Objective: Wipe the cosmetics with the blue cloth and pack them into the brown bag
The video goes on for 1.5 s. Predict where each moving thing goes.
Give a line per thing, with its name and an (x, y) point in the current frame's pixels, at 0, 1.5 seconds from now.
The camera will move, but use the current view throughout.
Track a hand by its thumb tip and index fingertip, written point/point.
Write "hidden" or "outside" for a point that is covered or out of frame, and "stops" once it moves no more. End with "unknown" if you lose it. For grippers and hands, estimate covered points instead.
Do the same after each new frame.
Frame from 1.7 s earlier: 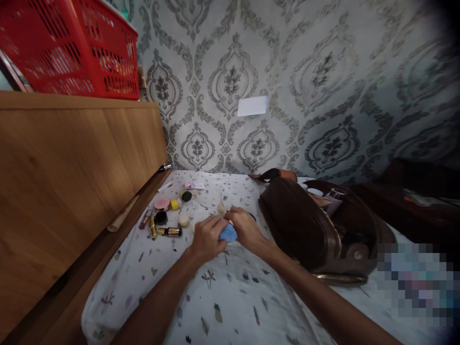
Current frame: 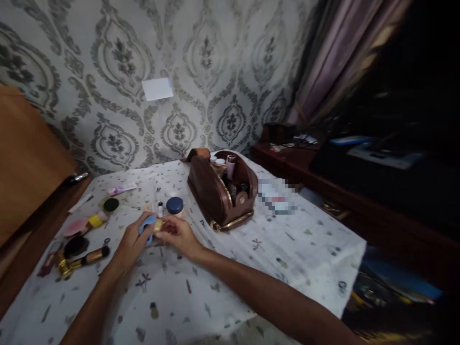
left hand: (156, 222)/(160, 219) (147, 213)/(151, 211)
right hand: (153, 236)/(155, 222) (157, 234)/(165, 222)

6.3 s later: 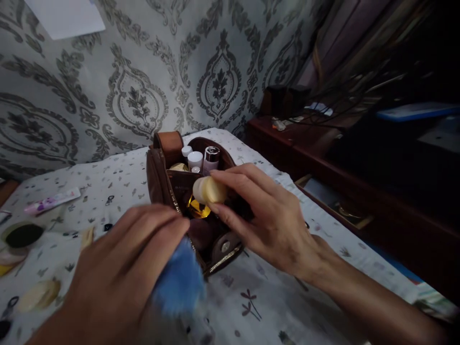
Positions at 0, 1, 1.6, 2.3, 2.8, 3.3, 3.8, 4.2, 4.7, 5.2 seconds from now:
blue cloth: (178, 280) hidden hidden (167, 232) (156, 243) (157, 239) (142, 264) (142, 320) outside (136, 328)
small jar with yellow lid: (210, 190) (272, 176) (266, 181) (198, 207) (195, 214) (193, 220) (191, 227) (191, 227) hidden hidden
left hand: (175, 273)/(179, 237) (210, 242)/(208, 238) (203, 233)/(196, 231) (180, 218)/(187, 217) (153, 225)/(178, 219) (153, 226)/(179, 215) (137, 247)/(161, 237) (138, 299)/(161, 279) (158, 327)/(173, 315) (117, 327)/(140, 310)
right hand: (216, 201)/(204, 181) (271, 188)/(280, 164) (262, 192)/(276, 170) (204, 216)/(201, 216) (187, 214)/(179, 219) (187, 218)/(179, 223) (226, 237)/(229, 245) (220, 268)/(208, 248) (228, 252)/(202, 246) outside

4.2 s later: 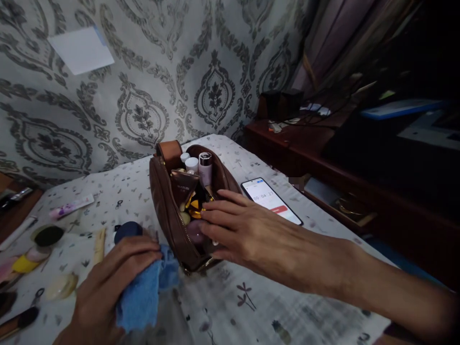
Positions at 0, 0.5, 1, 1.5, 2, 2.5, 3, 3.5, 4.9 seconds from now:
blue cloth: (146, 290) (162, 326) (143, 313) (105, 270) (93, 280) (92, 275) (89, 280) (93, 279) (93, 281)
left hand: (143, 276)/(160, 261) (160, 306)/(173, 297) (127, 312)/(146, 297) (93, 286)/(104, 259) (79, 297)/(92, 272) (69, 295)/(88, 270) (66, 299)/(87, 273) (75, 293)/(93, 271) (91, 281)/(103, 267)
right hand: (208, 251)/(200, 237) (217, 240)/(194, 235) (170, 300)/(145, 296) (82, 314)/(71, 305) (89, 305)/(91, 288) (90, 311)/(87, 302) (92, 311)/(88, 309) (100, 301)/(94, 300) (106, 296)/(95, 291)

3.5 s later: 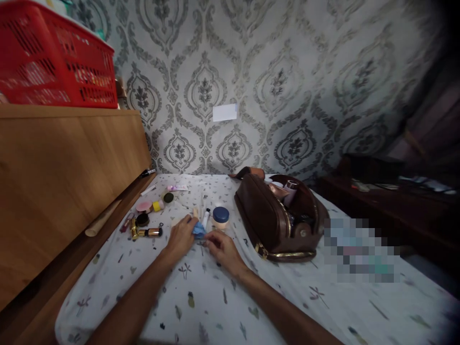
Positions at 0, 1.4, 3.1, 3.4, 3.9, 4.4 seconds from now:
blue cloth: (198, 230) (198, 232) (179, 216) (189, 221) (198, 231) (183, 219)
beige cosmetic tube: (196, 213) (196, 213) (197, 221) (204, 224) (198, 223) (199, 230)
left hand: (190, 232)/(198, 226) (200, 229)/(201, 228) (187, 207)/(182, 211) (198, 214)/(192, 214) (206, 218)/(198, 225) (190, 209)/(188, 214)
right hand: (207, 242)/(203, 240) (209, 242)/(205, 235) (212, 232)/(210, 228) (211, 233)/(214, 230) (210, 240)/(209, 236) (209, 240)/(208, 237)

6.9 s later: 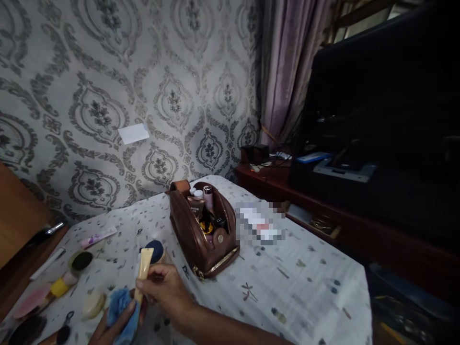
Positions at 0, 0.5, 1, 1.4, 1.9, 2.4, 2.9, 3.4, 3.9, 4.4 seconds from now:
blue cloth: (122, 312) (146, 293) (171, 271) (193, 253) (191, 257) (188, 259) (187, 259) (189, 258) (187, 262) (120, 272)
beige cosmetic tube: (143, 272) (148, 249) (211, 213) (231, 180) (198, 180) (187, 179) (185, 199) hidden hidden hidden
right hand: (133, 281)/(140, 284) (136, 272)/(132, 278) (204, 225)/(194, 227) (225, 191)/(218, 192) (199, 186)/(198, 191) (185, 184)/(184, 182) (185, 196)/(183, 200) (183, 186)/(188, 194) (173, 213)/(169, 215) (160, 243)/(152, 249)

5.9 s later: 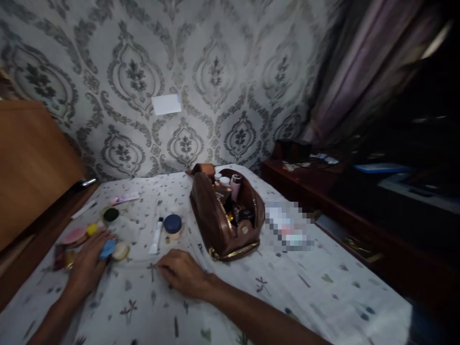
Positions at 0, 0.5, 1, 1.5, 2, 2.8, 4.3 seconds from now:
blue cloth: (108, 249) (149, 255) (152, 244) (118, 237) (152, 282) (149, 258) (127, 259)
white tube with black cap: (156, 237) (156, 237) (147, 227) (135, 224) (171, 249) (164, 256) (156, 260)
left hand: (106, 250)/(112, 237) (142, 256)/(157, 238) (139, 248)/(148, 240) (124, 230)/(129, 229) (154, 272)/(165, 266) (157, 249)/(160, 251) (142, 242)/(142, 238)
right hand: (161, 270)/(154, 269) (163, 266)/(157, 270) (161, 263)/(155, 266) (160, 258)/(155, 256) (168, 239)/(164, 237) (157, 259)/(158, 266) (157, 255)/(155, 271)

